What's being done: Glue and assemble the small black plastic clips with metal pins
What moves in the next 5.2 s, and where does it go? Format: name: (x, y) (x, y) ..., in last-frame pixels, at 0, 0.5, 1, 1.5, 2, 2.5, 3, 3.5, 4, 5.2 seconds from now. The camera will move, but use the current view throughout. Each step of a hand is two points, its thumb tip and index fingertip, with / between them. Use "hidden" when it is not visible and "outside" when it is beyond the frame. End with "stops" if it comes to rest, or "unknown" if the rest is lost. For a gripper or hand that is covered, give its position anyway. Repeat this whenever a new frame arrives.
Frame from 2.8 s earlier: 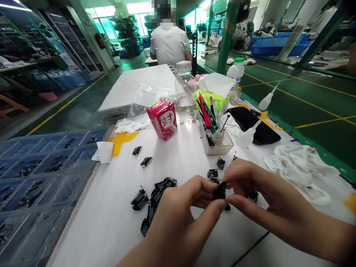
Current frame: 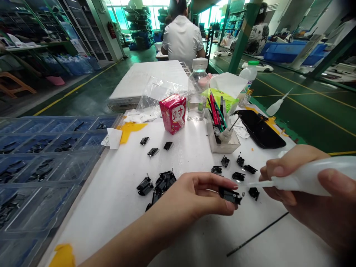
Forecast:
black plastic clip with metal pin: (230, 196) (228, 194) (228, 194) (228, 193) (229, 195) (229, 194) (228, 192) (228, 191) (222, 186) (208, 167)
white glue squeeze bottle: (320, 177) (299, 191) (297, 190) (302, 187) (299, 185) (298, 185) (300, 183) (301, 184) (322, 152) (245, 142)
left hand: (243, 212)/(240, 192) (238, 206)/(241, 193) (238, 206)/(240, 193) (238, 207)/(237, 194) (240, 207)/(239, 195) (240, 206)/(238, 193) (239, 203)/(235, 192) (239, 202)/(235, 191) (233, 196)/(229, 186) (217, 172)/(214, 165)
right hand: (318, 168)/(278, 175) (279, 184)/(256, 195) (278, 187)/(255, 197) (288, 185)/(262, 192) (268, 192)/(246, 185) (286, 185)/(259, 193) (288, 179)/(263, 192) (288, 178)/(264, 192) (308, 140)/(281, 149) (233, 190)/(232, 190)

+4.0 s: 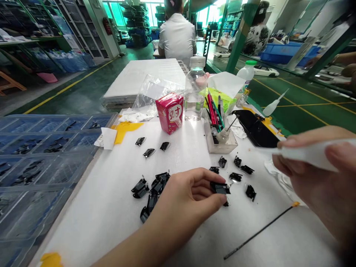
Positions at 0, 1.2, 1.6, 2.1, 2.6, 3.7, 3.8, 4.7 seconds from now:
black plastic clip with metal pin: (220, 188) (206, 169) (206, 170) (208, 171) (193, 156) (193, 155) (194, 156) (194, 158)
white glue squeeze bottle: (323, 154) (246, 141) stops
thin applicator stick with black knob: (231, 124) (231, 124) (231, 124) (231, 124) (228, 173) hidden hidden (231, 128)
left hand: (231, 199)/(227, 189) (215, 174)/(212, 166) (215, 175)/(212, 167) (218, 180)/(216, 170) (202, 159)/(198, 152) (204, 159)/(199, 153) stops
right hand: (307, 142)/(279, 150) (231, 192)/(230, 192) (232, 196)/(216, 190) (246, 145)/(235, 122) (244, 170)/(227, 168) unknown

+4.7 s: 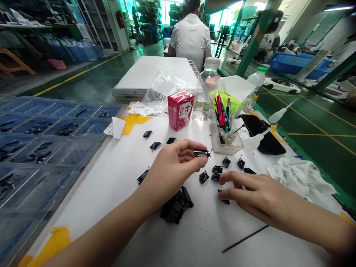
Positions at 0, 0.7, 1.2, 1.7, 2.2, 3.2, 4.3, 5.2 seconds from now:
black plastic clip with metal pin: (202, 154) (203, 154) (217, 164) (226, 176) (228, 185) (235, 186) (234, 187) (238, 190)
black and clear plastic clip half: (225, 199) (221, 197) (229, 186) (233, 182) (231, 187) (235, 188) (232, 188) (231, 186)
left hand: (212, 157)/(208, 151) (213, 158)/(209, 152) (223, 169)/(225, 159) (221, 183)/(234, 171) (217, 187)/(233, 182) (231, 188)/(241, 183) (227, 188)/(231, 188) (235, 189)/(233, 193)
right hand: (236, 193)/(220, 199) (230, 197)/(222, 202) (247, 195)/(234, 197) (256, 193)/(240, 191) (253, 190)/(235, 191) (257, 191)/(245, 196) (254, 187)/(243, 193) (247, 191)/(237, 189)

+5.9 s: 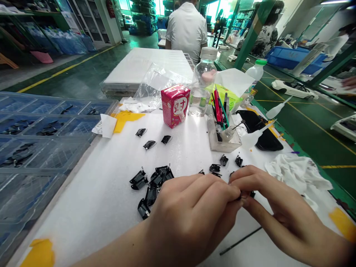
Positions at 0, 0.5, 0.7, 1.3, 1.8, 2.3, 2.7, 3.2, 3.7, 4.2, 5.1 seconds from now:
black plastic clip with metal pin: (245, 194) (239, 192) (233, 193) (241, 216) (237, 206) (215, 169) (218, 169) (213, 167) (224, 185) (231, 186) (230, 193)
black and clear plastic clip half: (250, 194) (245, 195) (235, 195) (244, 217) (239, 206) (216, 168) (219, 168) (215, 167) (226, 184) (232, 185) (230, 191)
long black rod with orange tip: (253, 232) (253, 232) (253, 232) (253, 232) (253, 232) (253, 232) (241, 238) (261, 210) (239, 200) (239, 196) (247, 193)
left hand: (236, 201)/(236, 203) (238, 200)/(238, 195) (245, 199)/(238, 201) (252, 214)/(244, 219) (246, 209)/(240, 208) (214, 164)/(219, 171) (218, 161)/(213, 166) (233, 180)/(214, 168) (223, 192)/(231, 192) (237, 197)/(238, 192) (237, 204)/(237, 206)
right hand: (241, 196)/(232, 201) (240, 203)/(235, 199) (243, 207)/(236, 194) (249, 220)/(229, 210) (247, 209)/(232, 212) (240, 249)/(234, 251) (244, 250)/(240, 259) (244, 215)/(248, 222) (244, 206)/(236, 205) (242, 204)/(238, 211) (245, 194)/(237, 194)

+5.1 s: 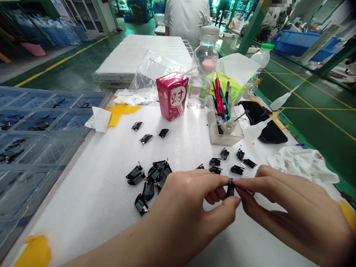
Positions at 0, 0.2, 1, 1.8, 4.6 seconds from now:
black plastic clip with metal pin: (230, 189) (229, 189) (232, 187) (225, 182) (155, 128)
black and clear plastic clip half: (231, 187) (230, 187) (234, 187) (228, 182) (155, 128)
long black rod with orange tip: (250, 191) (249, 191) (262, 193) (245, 228) (258, 231)
left hand: (238, 200)/(237, 202) (234, 197)/(235, 195) (238, 196)/(246, 204) (223, 181)/(228, 191) (153, 160)/(157, 168)
right hand: (247, 190)/(238, 190) (244, 187)/(236, 190) (247, 185)/(243, 199) (235, 245)/(234, 259) (225, 234)/(235, 236)

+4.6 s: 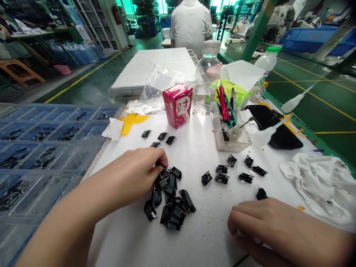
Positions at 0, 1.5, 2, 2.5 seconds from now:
white glue squeeze bottle: (261, 138) (307, 159) (341, 218) (333, 218)
black plastic clip with metal pin: (160, 165) (226, 189) (234, 196) (234, 197)
left hand: (161, 167)/(165, 174) (238, 203)/(235, 185) (233, 204)/(243, 192) (235, 207)/(244, 194)
right hand: (235, 245)/(246, 248) (283, 163)/(300, 150) (291, 213)/(280, 185) (309, 211)/(268, 209)

